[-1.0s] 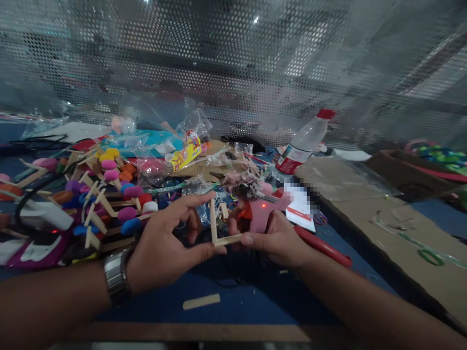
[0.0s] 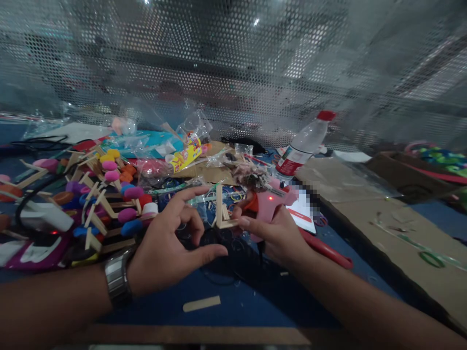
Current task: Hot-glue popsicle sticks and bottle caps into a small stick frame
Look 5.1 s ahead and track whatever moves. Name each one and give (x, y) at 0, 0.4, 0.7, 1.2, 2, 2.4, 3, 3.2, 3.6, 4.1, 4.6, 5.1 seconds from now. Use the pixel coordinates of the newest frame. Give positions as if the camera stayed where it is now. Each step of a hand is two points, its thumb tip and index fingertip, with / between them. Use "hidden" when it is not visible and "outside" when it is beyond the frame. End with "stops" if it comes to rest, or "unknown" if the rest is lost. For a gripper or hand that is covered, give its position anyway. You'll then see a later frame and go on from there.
L-shaped popsicle stick frame: (222, 219) (218, 216) (218, 219) (217, 221) (221, 266) (243, 279) (237, 267) (234, 262) stops
pink hot glue gun: (265, 195) (261, 193) (264, 195) (261, 201) (274, 186) (274, 186) (271, 183) (260, 186) (265, 190) (261, 210) (269, 201) (270, 198)
purple bottle cap: hidden hidden hidden hidden hidden hidden (245, 204) (245, 204) (239, 205) (221, 229) (210, 220) (198, 199)
left hand: (227, 244)/(211, 195) (216, 218)/(209, 198) (222, 234)/(210, 212) (222, 230)/(212, 236) (218, 255)/(212, 265) (218, 250)/(213, 258) (214, 254)/(210, 260) (209, 249)/(209, 253) (217, 242)/(217, 237) (226, 239)/(222, 224) (218, 228)/(211, 214) (201, 196)/(203, 192)
right hand: (235, 217)/(238, 211) (229, 217)/(234, 214) (228, 224)/(237, 213) (226, 230)/(233, 217) (250, 185)/(250, 188) (250, 184)/(252, 185) (244, 185)/(249, 190) (240, 194)/(240, 197) (243, 194)/(245, 195) (242, 230)/(233, 225) (250, 217)/(238, 215) (238, 213)/(244, 208)

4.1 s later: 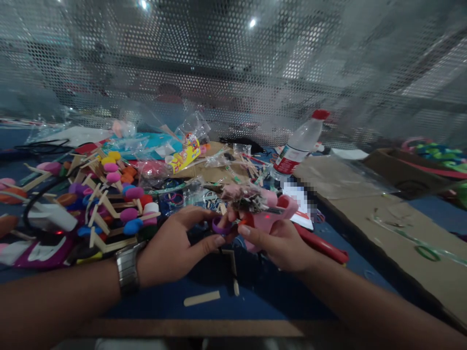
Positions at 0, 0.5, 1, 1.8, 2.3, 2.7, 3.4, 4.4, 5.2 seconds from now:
pink hot glue gun: (257, 207) (264, 198) (266, 195) (246, 231) (273, 193) (279, 181) (259, 193) (254, 193) (255, 193)
purple bottle cap: (220, 227) (209, 218) (197, 198) (217, 211) (209, 204) (202, 201) (202, 204) (204, 208) (203, 208)
left hand: (225, 236)/(221, 222) (216, 225)/(210, 212) (199, 195)/(202, 192) (229, 219)/(217, 204) (217, 210)/(209, 199) (203, 200)/(204, 194) (208, 203)/(204, 196) (209, 211)/(203, 200) (208, 212)/(204, 201)
right hand: (239, 226)/(231, 222) (246, 213)/(235, 213) (235, 211)/(241, 206) (238, 259)/(220, 263) (261, 207)/(235, 204) (255, 184)/(250, 190) (234, 207)/(241, 205) (233, 208)/(247, 215) (233, 209)/(250, 215)

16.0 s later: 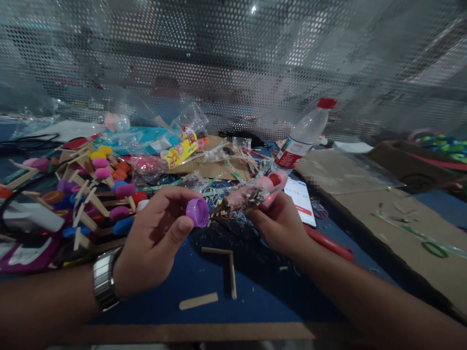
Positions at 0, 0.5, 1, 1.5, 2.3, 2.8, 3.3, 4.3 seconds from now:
purple bottle cap: (198, 213) (198, 214) (199, 215) (200, 215) (199, 215) (201, 217) (203, 219) (205, 222)
left hand: (199, 215)/(201, 200) (200, 217)/(202, 201) (200, 217)/(204, 202) (200, 216)/(204, 203) (196, 215)/(201, 201) (200, 219)/(204, 205) (200, 218)/(205, 206) (205, 220)/(209, 209)

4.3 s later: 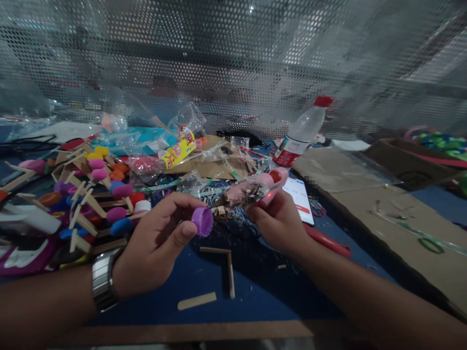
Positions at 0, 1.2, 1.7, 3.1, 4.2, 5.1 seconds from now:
pink hot glue gun: (250, 191) (251, 195) (251, 195) (250, 192) (247, 201) (277, 168)
purple bottle cap: (202, 222) (205, 223) (205, 223) (196, 218) (195, 213) (192, 203)
left hand: (201, 220)/(206, 209) (205, 222)/(207, 211) (204, 222)/(206, 211) (196, 219)/(200, 205) (199, 217)/(196, 199) (196, 203)/(190, 192)
right hand: (245, 208)/(256, 208) (246, 211)/(257, 214) (246, 211)/(257, 212) (246, 209)/(256, 209) (243, 212)/(254, 217) (241, 185)/(261, 189)

